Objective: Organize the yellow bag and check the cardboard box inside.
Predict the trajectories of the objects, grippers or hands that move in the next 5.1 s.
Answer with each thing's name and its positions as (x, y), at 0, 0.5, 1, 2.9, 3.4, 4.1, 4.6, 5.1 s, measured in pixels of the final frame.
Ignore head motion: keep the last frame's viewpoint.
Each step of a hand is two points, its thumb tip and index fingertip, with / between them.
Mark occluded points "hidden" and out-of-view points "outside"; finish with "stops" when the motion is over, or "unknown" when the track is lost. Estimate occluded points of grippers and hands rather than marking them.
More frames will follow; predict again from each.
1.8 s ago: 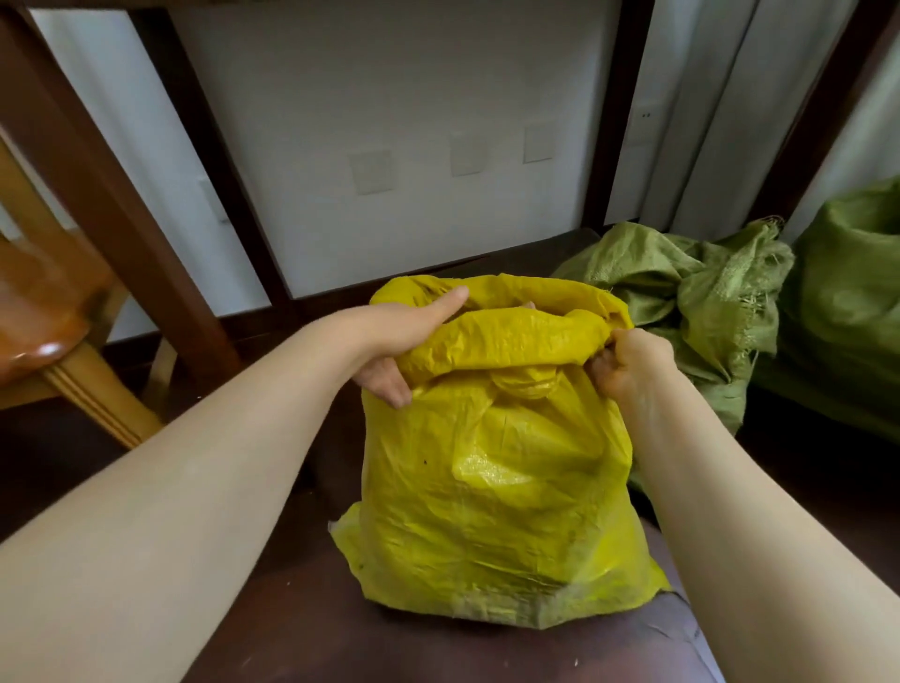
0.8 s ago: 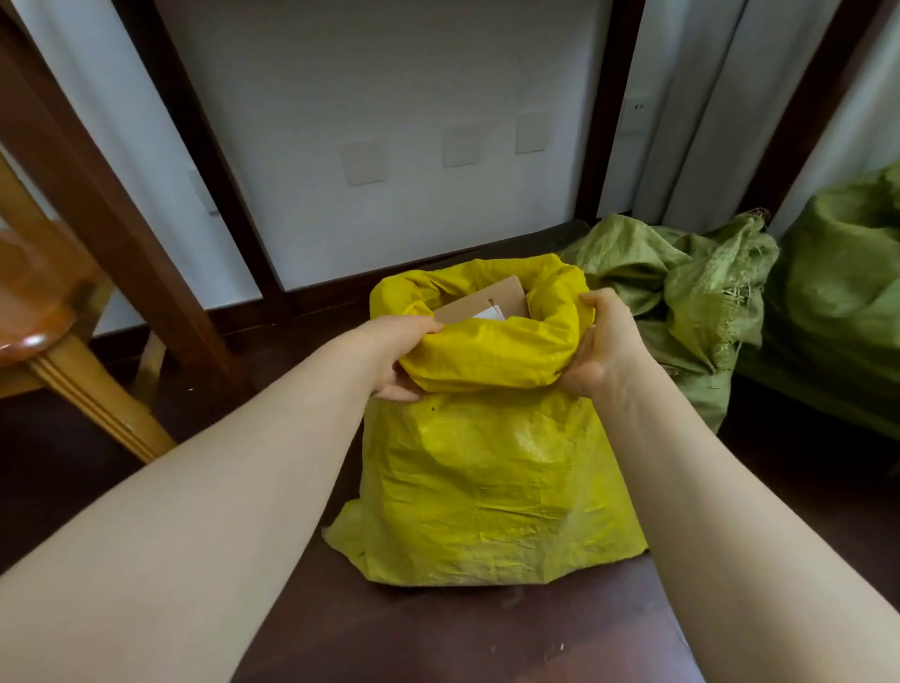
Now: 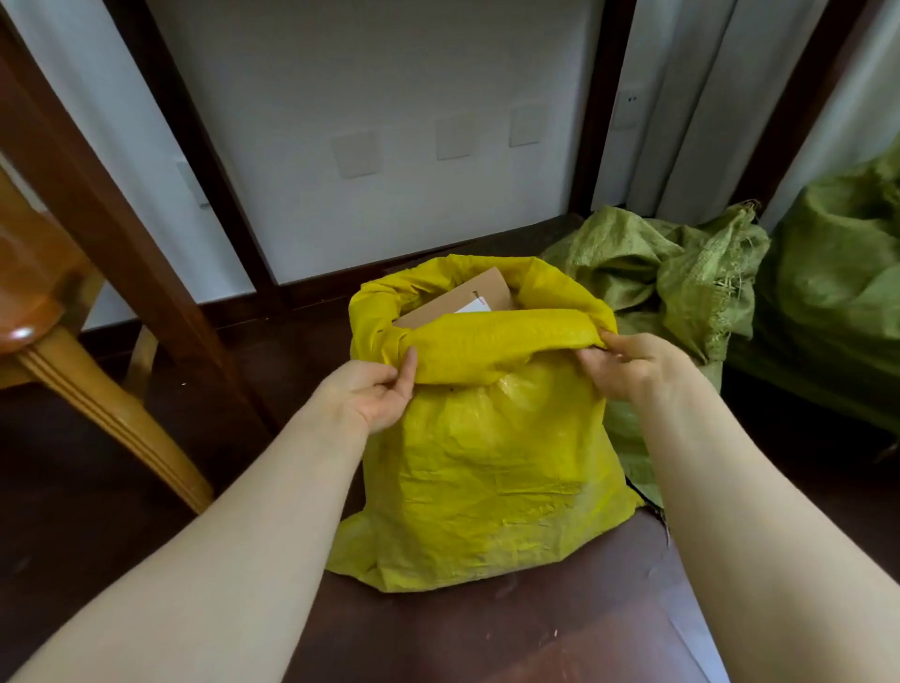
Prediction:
yellow woven sack: (485, 427) (481, 425) (476, 445) hidden (484, 525) (403, 429) (390, 410) (461, 354)
left hand: (399, 363)/(402, 356) (382, 330)/(392, 353) (372, 334)/(327, 342) unknown
right hand: (598, 332)/(579, 333) (579, 298)/(538, 318) (575, 334)/(549, 356) unknown

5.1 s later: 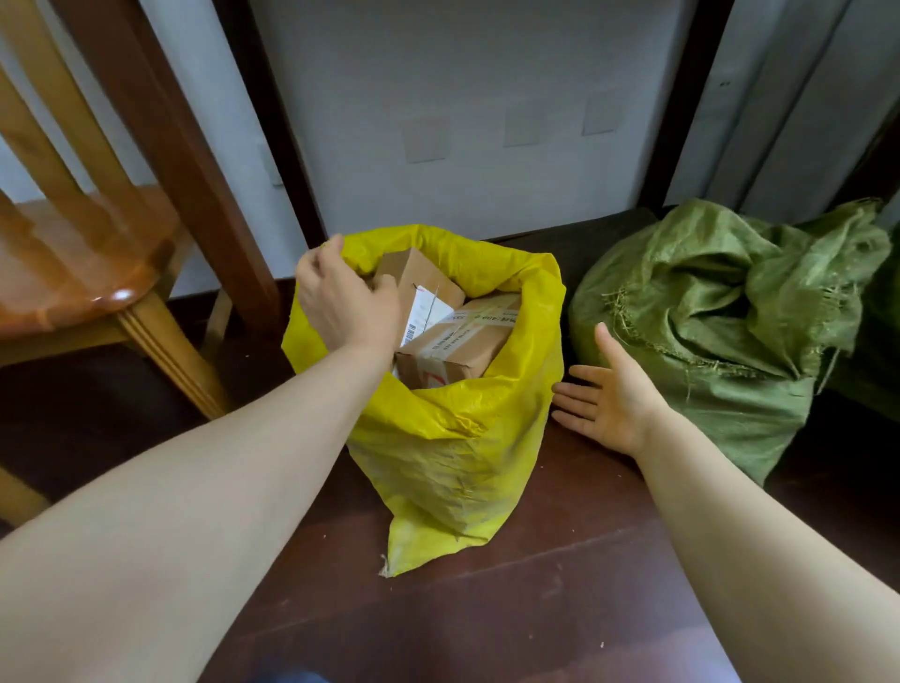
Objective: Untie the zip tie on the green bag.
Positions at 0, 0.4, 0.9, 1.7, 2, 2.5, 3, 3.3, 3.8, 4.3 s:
green woven sack with frayed edge: (717, 331) (717, 331) (717, 331) (707, 337) (732, 376) (780, 415) (760, 416) (770, 439) (774, 445) (768, 433)
left hand: (375, 275)/(335, 237) (666, 304)/(671, 270) (705, 340)/(664, 316) (730, 356)/(662, 308) (744, 389)/(682, 352) (798, 350)/(804, 316) (898, 536)/(868, 529) (876, 415)/(807, 408) (834, 434)/(818, 398) (870, 348)/(865, 354)
right hand: (591, 324)/(563, 373) (737, 368)/(726, 380) (778, 404)/(776, 395) (743, 329)/(758, 266) (772, 343)/(775, 337) (895, 358)/(877, 346) (893, 449)/(880, 387) (898, 439)/(883, 420) (863, 387)/(868, 371) (848, 381)/(893, 325)

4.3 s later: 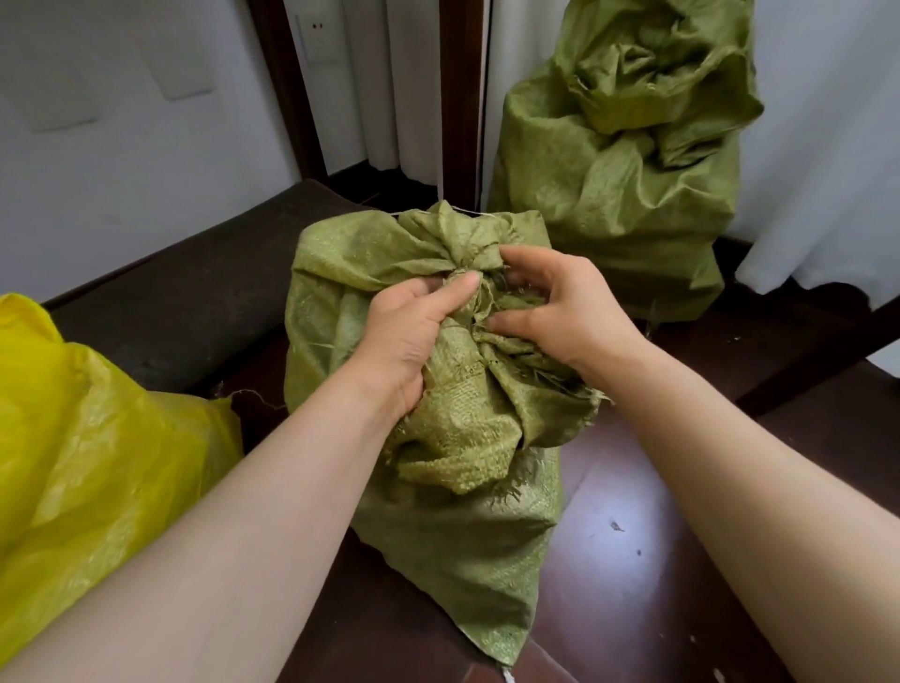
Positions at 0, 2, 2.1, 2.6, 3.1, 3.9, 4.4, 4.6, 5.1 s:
green woven sack with frayed edge: (443, 415) (468, 374) (459, 379) (446, 378) (454, 403) (448, 407) (448, 417) (446, 413) (445, 404)
white zip tie: hidden hidden hidden (469, 270) (469, 270) (469, 270) (454, 315) (454, 316) (466, 327)
left hand: (478, 279)/(483, 284) (475, 254)/(452, 283) (415, 250)/(404, 292) (445, 236)/(410, 290) (472, 246)/(460, 257) (494, 328)/(472, 276) (450, 344)/(451, 284) (460, 361)/(462, 306) (468, 321)/(464, 303)
right hand: (479, 323)/(494, 243) (649, 184)/(567, 196) (659, 157)/(588, 175) (451, 337)/(457, 305) (484, 333)/(458, 297) (483, 301)/(481, 284) (463, 314)/(458, 297) (459, 324)/(458, 318) (474, 329)/(474, 331)

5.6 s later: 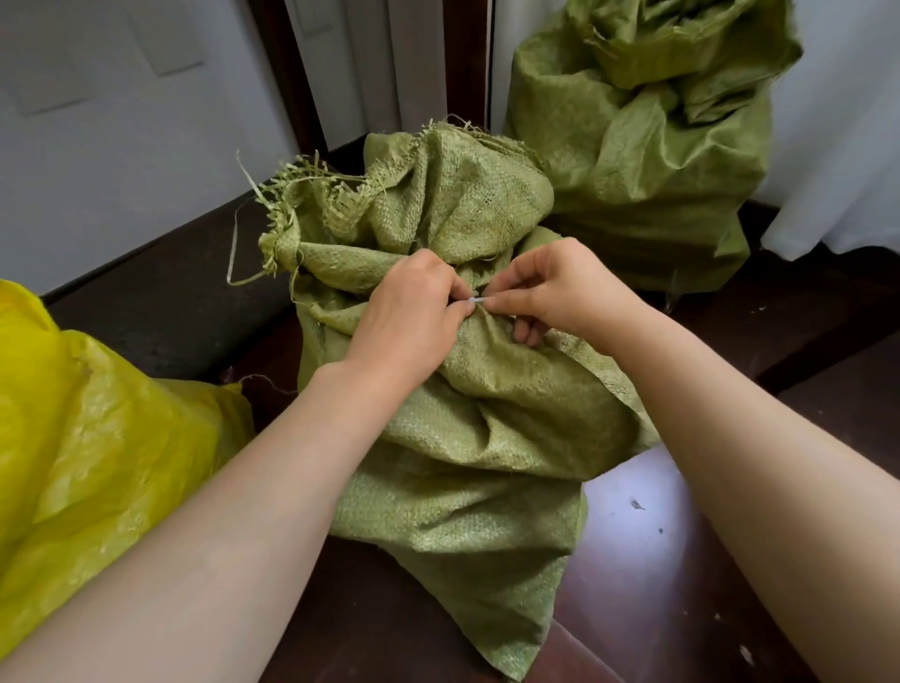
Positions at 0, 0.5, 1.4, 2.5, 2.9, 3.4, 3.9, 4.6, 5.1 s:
green woven sack with frayed edge: (457, 387) (461, 385) (457, 388) (452, 377) (456, 379) (455, 380) (455, 379) (453, 380) (481, 361)
white zip tie: (477, 300) (470, 315) (482, 310) (475, 286) (478, 286) (479, 276) (490, 270) (513, 263) (638, 20)
left hand: (474, 291)/(465, 288) (466, 307)/(460, 303) (475, 304)/(468, 297) (471, 286)/(465, 283) (474, 284)/(473, 274) (479, 271)/(476, 263) (487, 265)/(482, 257) (494, 260)/(471, 232) (524, 248)/(492, 203)
right hand: (485, 304)/(487, 304) (478, 313)/(475, 318) (496, 308)/(499, 315) (485, 281)/(481, 286) (485, 278)/(482, 285) (488, 265)/(484, 272) (491, 255)/(493, 263) (504, 263)/(497, 274) (691, 45)/(680, 54)

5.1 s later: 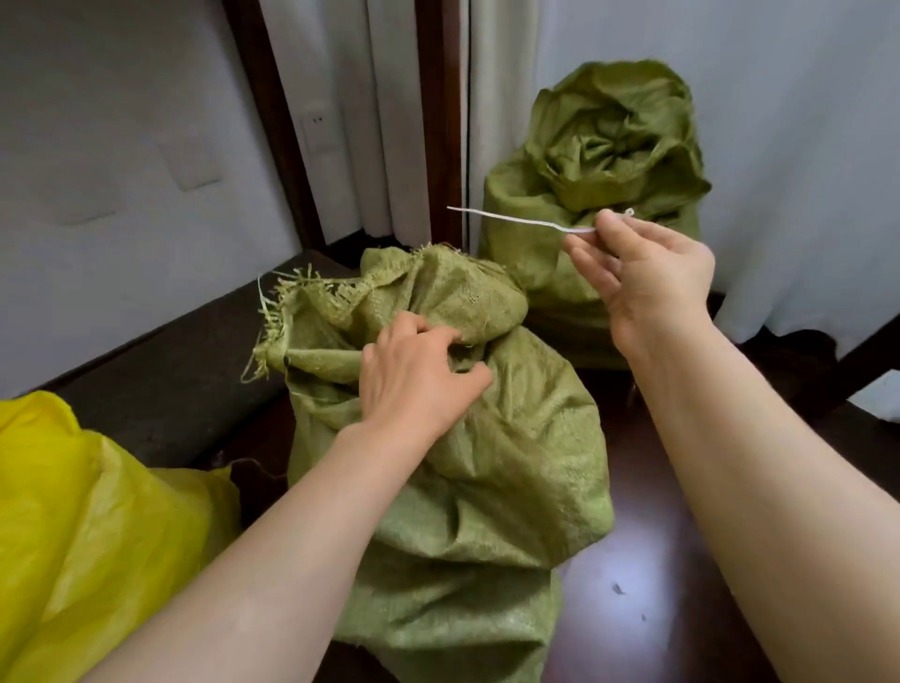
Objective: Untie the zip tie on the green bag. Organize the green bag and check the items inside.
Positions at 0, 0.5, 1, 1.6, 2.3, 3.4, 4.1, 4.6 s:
green woven sack with frayed edge: (450, 458) (430, 220) hidden hidden (422, 380) (439, 362) (457, 352) (427, 351)
white zip tie: (546, 224) outside outside hidden hidden hidden hidden hidden
left hand: (488, 356)/(462, 316) outside outside outside (450, 340)/(364, 268) (420, 305)/(396, 278) (410, 309)/(399, 253) (350, 245)/(329, 253)
right hand: (600, 215)/(593, 220) outside outside outside (463, 282)/(457, 283) (591, 252)/(587, 203) (420, 314)/(468, 292) (606, 194)/(612, 199)

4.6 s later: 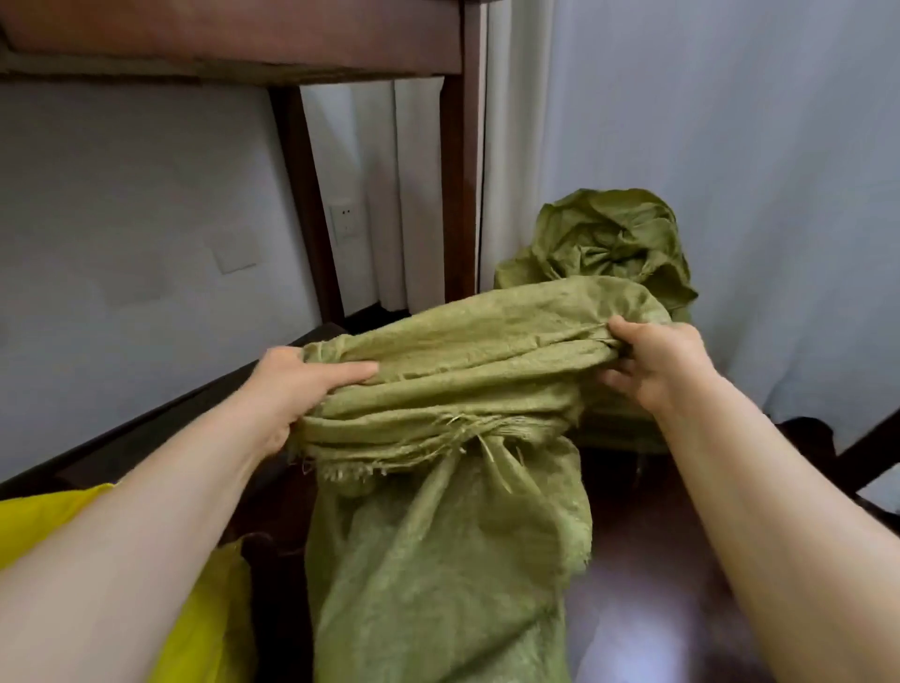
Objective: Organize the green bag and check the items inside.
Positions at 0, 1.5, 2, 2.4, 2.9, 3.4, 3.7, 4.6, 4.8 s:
green woven sack with frayed edge: (457, 479) (455, 522) (436, 511) (440, 505) (461, 543) (436, 543) (439, 549) (453, 518) (447, 489)
left hand: (388, 366)/(367, 368) (447, 396)/(442, 382) (473, 369)/(465, 385) (401, 310)/(427, 338) (349, 375)/(329, 345) (465, 364)/(470, 385) (381, 355)/(397, 369) (411, 374)/(444, 355) (413, 315)/(438, 290)
right hand: (604, 320)/(609, 320) (476, 408)/(499, 309) (525, 385)/(486, 379) (449, 440)/(512, 335) (561, 402)/(543, 422) (433, 420)/(516, 333) (590, 494)/(565, 474) (551, 371)/(549, 385) (499, 368)/(514, 473)

